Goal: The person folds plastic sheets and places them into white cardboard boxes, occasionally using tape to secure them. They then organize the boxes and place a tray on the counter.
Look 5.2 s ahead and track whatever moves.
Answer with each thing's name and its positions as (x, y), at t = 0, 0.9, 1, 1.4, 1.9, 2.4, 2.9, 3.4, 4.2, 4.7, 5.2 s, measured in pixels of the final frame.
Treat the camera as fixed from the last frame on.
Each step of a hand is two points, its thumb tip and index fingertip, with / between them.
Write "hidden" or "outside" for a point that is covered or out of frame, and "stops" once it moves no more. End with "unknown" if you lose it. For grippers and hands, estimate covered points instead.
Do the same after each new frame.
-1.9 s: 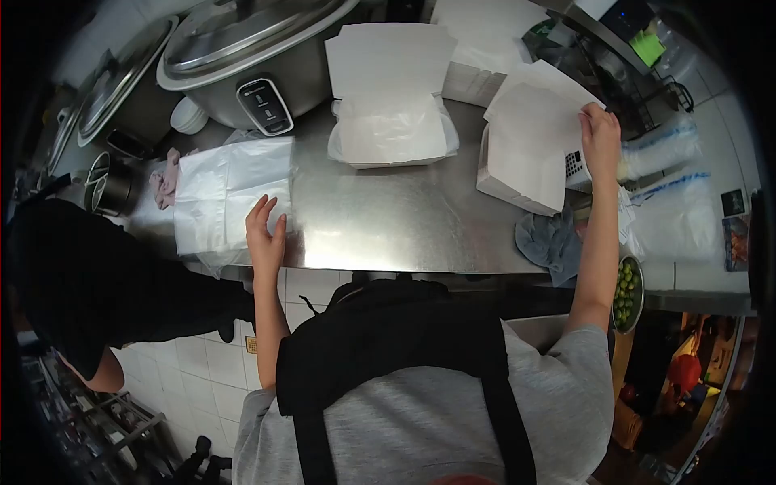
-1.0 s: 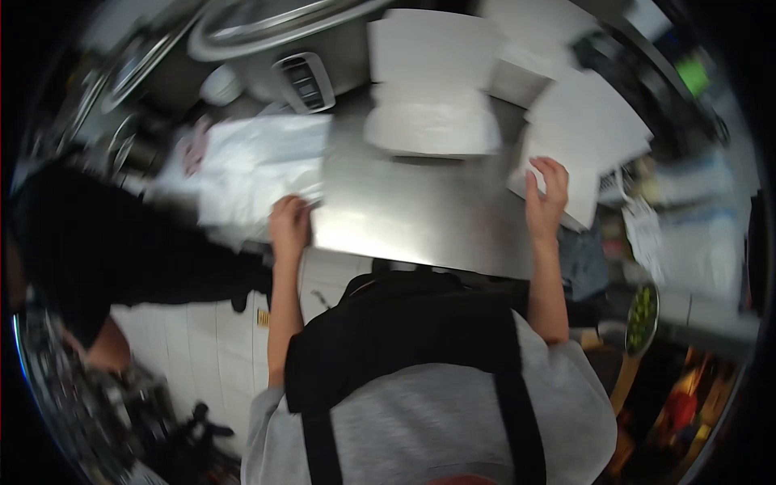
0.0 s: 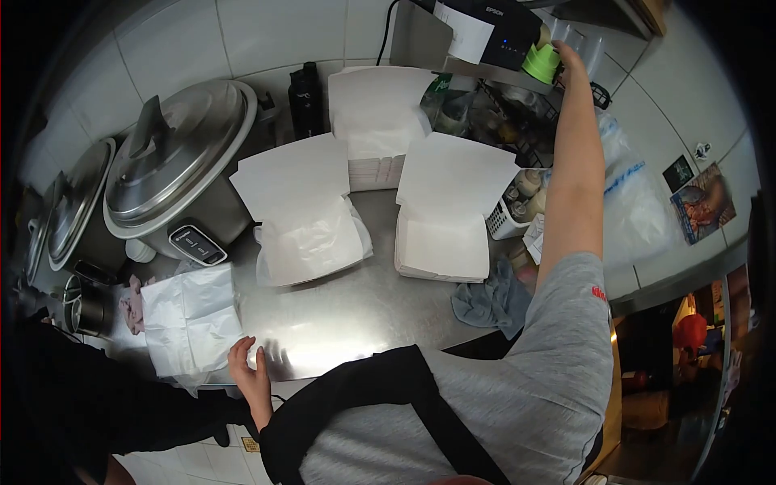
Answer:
small piece of clear tape: hidden (559, 60) (554, 62) (334, 279) (321, 317) (320, 321) (348, 333) (359, 335) (419, 274) hidden hidden
left hand: (259, 347)/(252, 338) (269, 332)/(262, 321) (277, 325)/(271, 313) (324, 299)/(322, 279) (309, 308)/(312, 307) (309, 318)/(315, 318) (340, 330)/(340, 327) (352, 333)/(352, 329) (342, 313)/(363, 306) (329, 328)/(349, 319) (279, 347)/(276, 331)
right hand: (548, 37)/(552, 47) (558, 56)/(564, 62) (553, 59)/(560, 65) (350, 278)/(342, 258) (335, 322)/(336, 280) (329, 329)/(327, 324) (350, 322)/(348, 312) (364, 332)/(362, 326) (408, 274)/(408, 270) (436, 238)/(437, 237) (439, 231)/(442, 217)

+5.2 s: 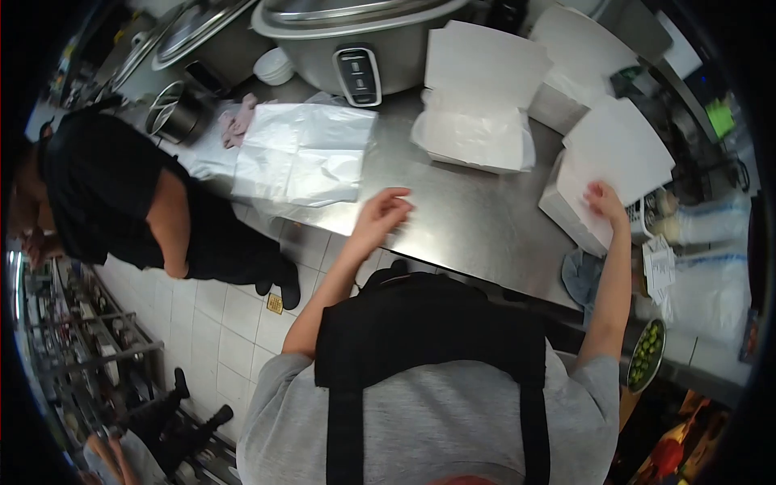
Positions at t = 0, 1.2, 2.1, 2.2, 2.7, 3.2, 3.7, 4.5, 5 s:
translucent plastic sheet: hidden (293, 159) (281, 110) (274, 102) (243, 68) (303, 70) (375, 98) (524, 163) (490, 170)
stack of white plastic sheets: (304, 153) (304, 153) (304, 153) (304, 153) (297, 147) (291, 150) (237, 135) (281, 137) (297, 133)
left hand: (407, 206)/(410, 189) (311, 229)/(309, 221) (339, 132)/(338, 118) (338, 122)/(338, 103) (330, 104)/(331, 93) (292, 118)/(290, 111) (260, 93)/(257, 88) (324, 110)/(320, 104) (357, 145)/(353, 131)
right hand: (584, 192)/(590, 182) (343, 197)/(342, 193) (336, 65)/(335, 73) (336, 52)/(333, 60) (329, 23)/(323, 34) (398, 13)/(392, 18) (584, 105)/(581, 108) (649, 199)/(645, 195) (468, 189)/(461, 169)

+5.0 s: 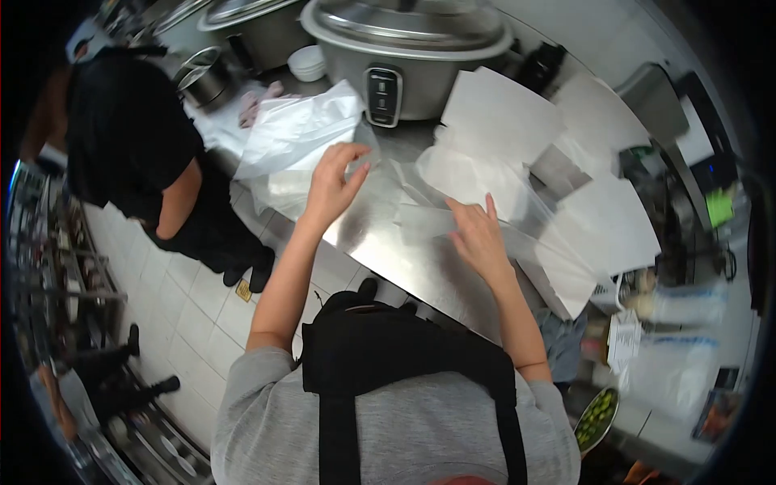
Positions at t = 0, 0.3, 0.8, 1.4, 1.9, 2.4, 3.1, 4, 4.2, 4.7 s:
translucent plastic sheet: (479, 216) (476, 211) (457, 206) (452, 200) (451, 189) (455, 199) (493, 276) (504, 281) (519, 263) (479, 207)
left hand: (363, 162)/(363, 149) (280, 67)/(281, 62) (338, 15)/(339, 11) (360, 24)/(362, 22) (352, 20)/(353, 17) (277, 55)/(282, 49) (419, 203)/(417, 196) (524, 212)/(518, 210) (494, 207)/(488, 202) (458, 138)/(453, 138)
right hand: (454, 229)/(452, 208) (460, 231)/(460, 227) (454, 225)/(457, 224) (453, 219)/(454, 216) (454, 204)/(455, 203) (468, 257)/(472, 249) (464, 340)/(464, 332) (589, 319)/(606, 311) (616, 282)/(637, 269) (558, 196)/(569, 182)

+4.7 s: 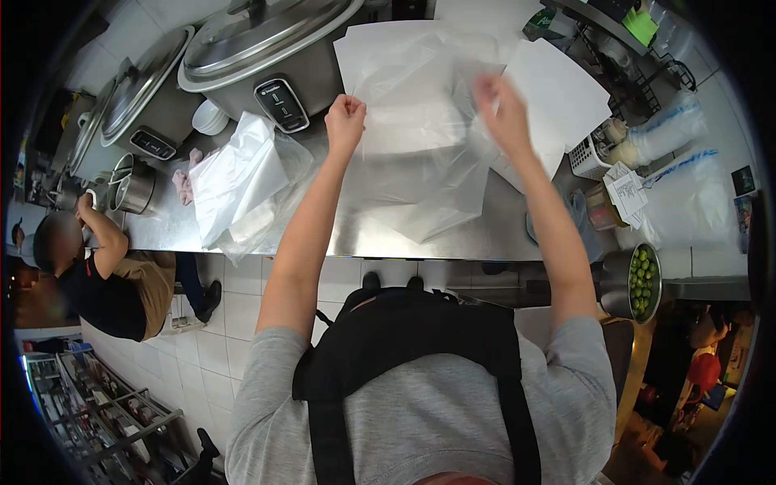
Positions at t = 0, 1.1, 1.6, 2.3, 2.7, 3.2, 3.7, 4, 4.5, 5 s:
translucent plastic sheet: (415, 145) (408, 162) (416, 167) (412, 194) (412, 186) (409, 199) stops
left hand: (364, 100)/(360, 102) (393, 237)/(400, 215) (369, 212)/(369, 207) (349, 270)/(350, 266) (347, 182)/(345, 175) (345, 234)/(327, 203) (350, 222)/(327, 192) (348, 216)/(353, 198) (351, 214)/(345, 191) (341, 235)/(323, 198)
right hand: (477, 94)/(480, 75) (461, 244)/(464, 238) (491, 240)/(492, 235) (497, 261)/(499, 260) (489, 184)/(486, 186) (484, 233)/(492, 216) (484, 228)/(495, 213) (488, 218)/(486, 209) (482, 220)/(482, 207) (481, 235)/(493, 211)

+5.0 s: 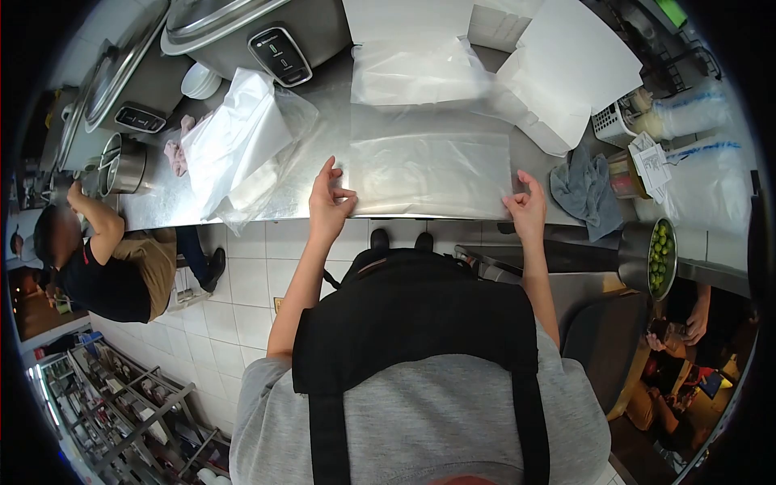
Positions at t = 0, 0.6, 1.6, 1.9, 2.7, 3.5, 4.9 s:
translucent plastic sheet: (429, 155) (429, 154) (430, 154) (430, 153) (432, 152) (425, 139) (431, 176)
left hand: (354, 195)/(332, 155) (351, 191)/(329, 149) (357, 155)/(325, 121) (356, 152)/(326, 118) (408, 208)/(402, 162) (366, 84)/(362, 57) (353, 207)/(357, 200)
right hand: (505, 195)/(518, 170) (507, 197)/(519, 173) (505, 157)/(519, 138) (508, 157)/(520, 137) (489, 209)/(503, 178) (438, 81)/(425, 47) (511, 215)/(511, 212)

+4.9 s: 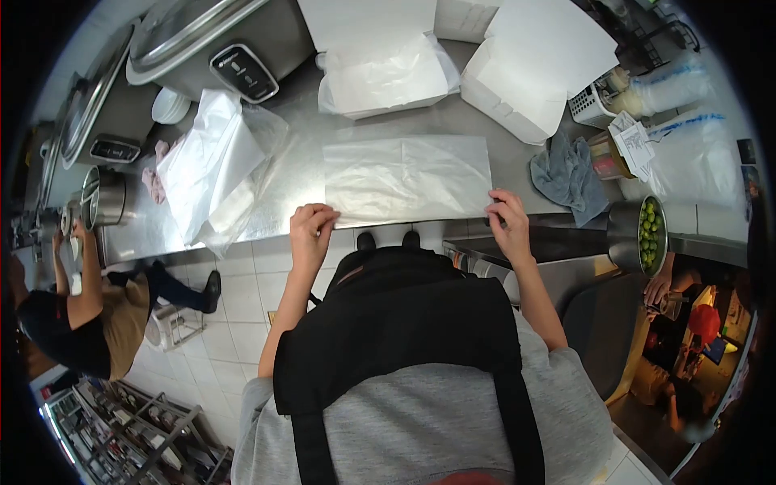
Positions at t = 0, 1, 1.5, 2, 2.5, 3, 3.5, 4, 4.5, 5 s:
open white cardboard takeout box: (533, 67) (533, 67) (533, 67) (533, 67) (533, 67) (533, 67) (555, 74) (648, 172) stops
translucent plastic sheet: (407, 179) (411, 177) (402, 180) (399, 178) (405, 175) (425, 177) (498, 210) (501, 172) (522, 190) (546, 208)
left hand: (332, 219)/(335, 212) (379, 152)/(373, 120) (352, 153)/(347, 143) (340, 171)/(335, 139) (349, 166)/(349, 148) (378, 165)/(391, 142) (422, 180)/(476, 171) (422, 150)/(471, 145) (482, 151)/(517, 137) (498, 143)/(525, 122)

